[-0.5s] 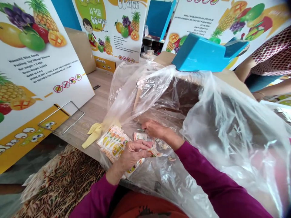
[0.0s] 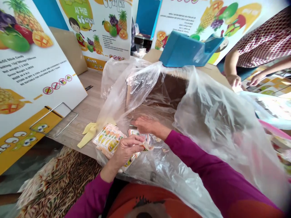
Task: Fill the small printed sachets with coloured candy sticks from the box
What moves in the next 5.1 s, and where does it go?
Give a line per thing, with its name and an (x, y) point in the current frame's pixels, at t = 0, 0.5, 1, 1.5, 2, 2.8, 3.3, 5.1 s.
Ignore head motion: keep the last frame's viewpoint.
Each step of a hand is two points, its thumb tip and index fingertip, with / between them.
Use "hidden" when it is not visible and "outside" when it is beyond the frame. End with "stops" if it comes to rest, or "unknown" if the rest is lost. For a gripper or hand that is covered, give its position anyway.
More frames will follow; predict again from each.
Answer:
small printed sachet: (146, 145) (142, 164) (141, 141) (152, 140) (152, 140) (151, 136) (145, 139) (144, 144)
green candy sticks: hidden hidden (173, 134) (173, 133) (166, 137) (165, 132) hidden hidden
left hand: (144, 148)/(143, 146) (139, 165)/(139, 160) (147, 143)/(144, 141) (155, 141)/(153, 139) (156, 141)/(153, 139) (152, 137)/(148, 133) (150, 141)/(149, 135) (152, 149)/(149, 143)
right hand: (138, 126)/(134, 127) (137, 125)/(133, 127) (164, 137)/(165, 137) (171, 137)/(169, 137) (162, 139)/(159, 139) (156, 131)/(147, 127) (147, 136)/(145, 139) (228, 186)/(219, 182)

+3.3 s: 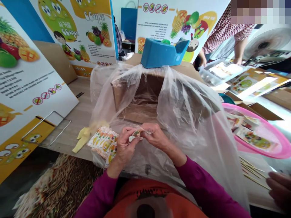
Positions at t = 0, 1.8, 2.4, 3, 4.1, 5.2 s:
small printed sachet: (135, 135) (136, 140) (138, 145) (134, 144) (135, 143) (143, 145)
yellow candy sticks: hidden (197, 159) (187, 158) (143, 138) (140, 139) hidden
left hand: (140, 136)/(138, 131) (143, 143)/(141, 139) (143, 146)/(143, 147) (131, 142)/(135, 146) (128, 140)/(134, 144) (144, 149)/(146, 146)
right hand: (137, 132)/(136, 135) (203, 160)/(197, 159) (166, 159)/(151, 159) (152, 135)/(149, 139) (148, 140)/(142, 139) (147, 147)/(139, 138)

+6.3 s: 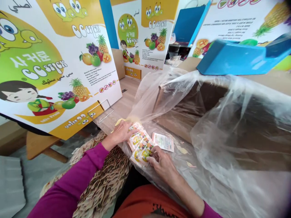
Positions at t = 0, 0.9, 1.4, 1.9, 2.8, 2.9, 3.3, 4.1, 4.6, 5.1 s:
stack of filled printed sachets: (140, 146) (138, 145) (137, 146) (130, 149) (139, 148) (140, 149) (131, 137) (132, 143) (128, 142) (128, 146)
left hand: (137, 129)/(133, 129) (136, 141)/(135, 137) (140, 146)/(134, 133) (132, 154)/(127, 142) (143, 165)/(136, 137) (146, 166)/(136, 139) (141, 154)/(131, 126) (140, 156)/(138, 137) (139, 152)/(137, 135) (141, 154)/(138, 139)
right hand: (149, 157)/(151, 156) (145, 155)/(147, 151) (143, 156)/(142, 148) (133, 158)/(141, 137) (148, 158)/(145, 145) (143, 160)/(142, 143) (130, 154)/(142, 119) (136, 152)/(135, 135) (139, 154)/(129, 132) (142, 146)/(126, 137)

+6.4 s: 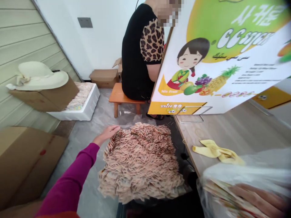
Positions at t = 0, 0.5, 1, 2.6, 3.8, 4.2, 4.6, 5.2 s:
stack of filled printed sachets: (177, 158) (127, 119) (125, 131) hidden hidden hidden hidden hidden
left hand: (120, 126)/(121, 128) (126, 137)/(127, 136) (119, 134)/(121, 132) unknown

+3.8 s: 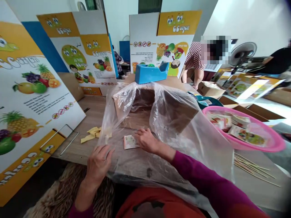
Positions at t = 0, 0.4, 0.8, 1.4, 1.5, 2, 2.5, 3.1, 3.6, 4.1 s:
thin stack of empty white-backed sachets: (131, 142) (129, 143) (129, 149) (132, 151) (137, 152) (245, 128) hidden hidden hidden hidden
clear plastic liner bag: (155, 130) (155, 130) (155, 130) (155, 130) (155, 130) (155, 130) (155, 130) (151, 135) (153, 139) (155, 142)
left hand: (113, 149)/(113, 146) (124, 144)/(122, 134) (125, 147)/(129, 147) (129, 151)/(131, 150) (134, 152)/(135, 151) unknown
right hand: (139, 143)/(135, 141) (134, 144)/(131, 142) (134, 151)/(133, 148) (142, 154)/(138, 150) (148, 156)/(142, 153) (249, 124)/(247, 126) (246, 136)/(238, 126) (187, 163)/(184, 168) (216, 198)/(213, 186) (204, 201)/(206, 190)

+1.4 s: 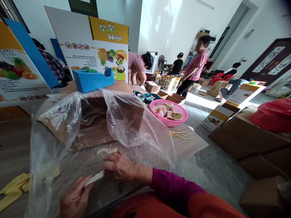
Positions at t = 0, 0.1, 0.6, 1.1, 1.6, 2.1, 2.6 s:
thin stack of empty white-backed sachets: (95, 178) (100, 176) (172, 113) hidden hidden hidden hidden
clear plastic liner bag: (100, 142) (100, 142) (100, 142) (100, 142) (107, 152) (109, 156) (113, 158)
left hand: (90, 180)/(94, 177) (97, 177)/(100, 174) unknown
right hand: (109, 173)/(104, 171) (115, 172)/(109, 172) (173, 109)/(173, 111) (174, 117)/(170, 112) (150, 155)/(150, 161) (173, 171)/(169, 162) (167, 181)/(166, 169)

